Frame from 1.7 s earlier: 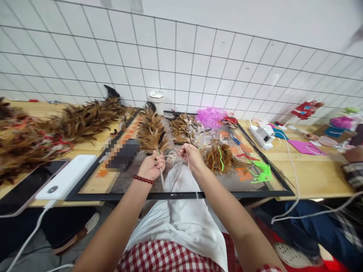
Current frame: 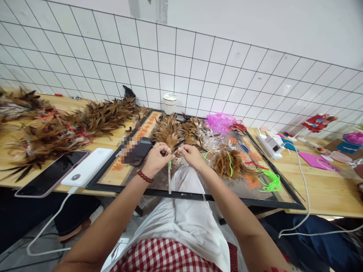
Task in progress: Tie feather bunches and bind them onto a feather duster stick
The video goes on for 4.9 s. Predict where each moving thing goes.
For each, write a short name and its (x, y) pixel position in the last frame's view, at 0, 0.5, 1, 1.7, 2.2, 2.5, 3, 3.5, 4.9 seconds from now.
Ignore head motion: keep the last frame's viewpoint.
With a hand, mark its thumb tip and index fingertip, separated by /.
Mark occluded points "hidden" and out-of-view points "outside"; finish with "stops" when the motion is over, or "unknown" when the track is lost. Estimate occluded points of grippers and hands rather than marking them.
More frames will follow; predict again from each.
white binding string: (175, 154) (177, 154) (174, 161) (176, 163) (177, 164) (176, 161) (177, 165) (178, 168) (169, 163)
left hand: (175, 158)/(171, 154) (179, 162)/(179, 154) (174, 151)/(174, 159) (175, 153)/(175, 159) (174, 154)/(174, 160) (174, 150)/(176, 155) (178, 160)/(176, 154) (172, 158)/(179, 152) (153, 162)/(154, 154)
right hand: (179, 149)/(178, 154) (180, 148)/(183, 153) (177, 154)/(175, 155) (179, 157)/(175, 155) (176, 158)/(176, 159) (178, 158)/(179, 159) (180, 159)/(177, 159) (176, 157)/(173, 158) (182, 154)/(182, 160)

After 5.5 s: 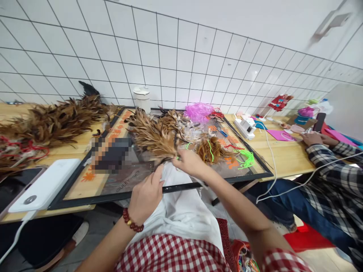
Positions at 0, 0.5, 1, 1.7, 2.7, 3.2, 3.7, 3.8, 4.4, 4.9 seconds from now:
brown feather duster: (154, 136) (249, 119) (237, 131) (229, 128) stops
white binding string: (184, 168) (269, 187) (260, 182) (247, 166) stops
fluffy feather bundle with green string: (209, 150) (209, 150) (209, 150) (209, 150) (209, 150) (209, 150) (184, 138) (173, 130) stops
small feather bunch with green tie: hidden hidden hidden hidden (163, 131) (151, 129) (148, 124) (151, 123) stops
left hand: (162, 180)/(163, 165) (182, 162)/(183, 147) (185, 158)/(185, 161) (165, 131)/(163, 132) (165, 132)/(165, 135) (153, 133)/(151, 133) (150, 130)/(147, 129) (151, 130)/(149, 130) stops
right hand: (173, 160)/(177, 159) (266, 153)/(272, 156) (253, 154)/(257, 155) (187, 141)/(185, 141) (191, 131)/(192, 130) (220, 162)/(226, 139) (183, 145)/(188, 139) (172, 135)/(177, 132) (235, 158)/(234, 152) (215, 152)/(216, 153)

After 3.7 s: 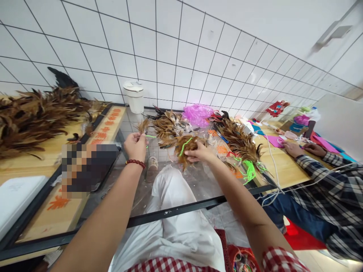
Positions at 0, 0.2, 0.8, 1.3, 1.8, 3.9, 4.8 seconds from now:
fluffy feather bundle with green string: (186, 147) (173, 136) (176, 135) stops
left hand: (144, 135)/(142, 135) (146, 135)/(143, 135) (151, 134)/(148, 134) (150, 135)/(147, 134) (145, 134)/(141, 134) (147, 135)/(145, 134) (181, 153)/(182, 148)
right hand: (184, 153)/(189, 147) (171, 142)/(176, 138) (241, 170)/(238, 162) (217, 161)/(219, 162) (213, 143)/(214, 140) (185, 156)/(185, 155) (242, 175)/(244, 178)

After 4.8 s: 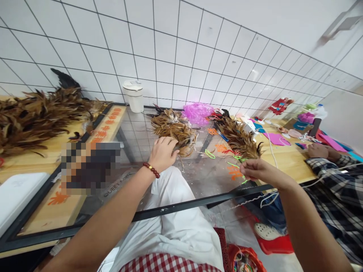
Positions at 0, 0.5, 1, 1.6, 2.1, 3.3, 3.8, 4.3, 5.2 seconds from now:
small feather bunch with green tie: hidden hidden hidden hidden hidden (144, 128) (140, 130) (151, 138) (173, 152)
bundle of neon green strings: (243, 170) (249, 169) (217, 160) (219, 153) stops
small brown feather tuft: hidden hidden hidden hidden hidden hidden (173, 138) (180, 139) (182, 150)
left hand: (179, 151)/(181, 146) (179, 152)/(180, 150) (176, 152)/(178, 151) (163, 144)/(171, 134) (156, 138)/(156, 127) (154, 130)/(153, 132) (149, 132)/(142, 127) unknown
right hand: (241, 173)/(243, 177) (253, 165)/(257, 170) (219, 159)/(221, 161) (216, 146)/(214, 148) (181, 147)/(181, 146) (179, 155)/(175, 156) (176, 139)/(175, 138) (184, 134)/(185, 138) (184, 139)/(187, 145)

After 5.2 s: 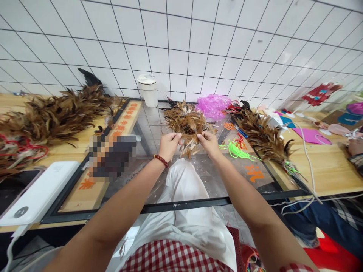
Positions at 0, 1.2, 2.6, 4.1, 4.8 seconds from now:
left hand: (182, 135)/(182, 140) (187, 138)/(188, 136) (186, 136)/(186, 136) (191, 138)/(189, 139) (185, 132)/(183, 134)
right hand: (197, 134)/(200, 140) (195, 135)/(193, 139) (187, 141)/(190, 150) (192, 140)/(187, 129) (199, 130)/(196, 130)

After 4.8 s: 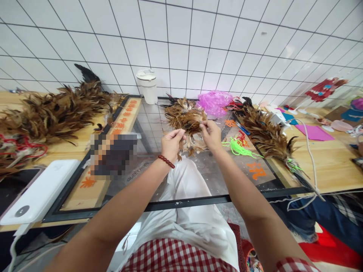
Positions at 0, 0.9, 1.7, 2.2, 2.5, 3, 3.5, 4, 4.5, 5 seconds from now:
small feather bunch with green tie: (183, 145) (182, 150) (180, 147) (183, 150) (182, 150) (182, 150) (175, 142) (163, 140) (166, 137) (163, 132)
left hand: (186, 129)/(184, 131) (195, 138)/(192, 140) (186, 130)/(186, 132) (193, 135)/(192, 139) (192, 135)/(191, 138) (189, 132)/(187, 138) (172, 122)/(173, 128) (152, 113)/(154, 121) (157, 115)/(159, 122) (160, 118)/(161, 124)
right hand: (200, 127)/(198, 128) (196, 136)/(192, 127) (196, 136)/(196, 139) (194, 133)/(193, 132) (193, 135)/(193, 137) (193, 136)/(188, 133) (194, 138)/(195, 141) (190, 135)/(187, 134) (183, 126)/(177, 126) (179, 141)/(173, 143)

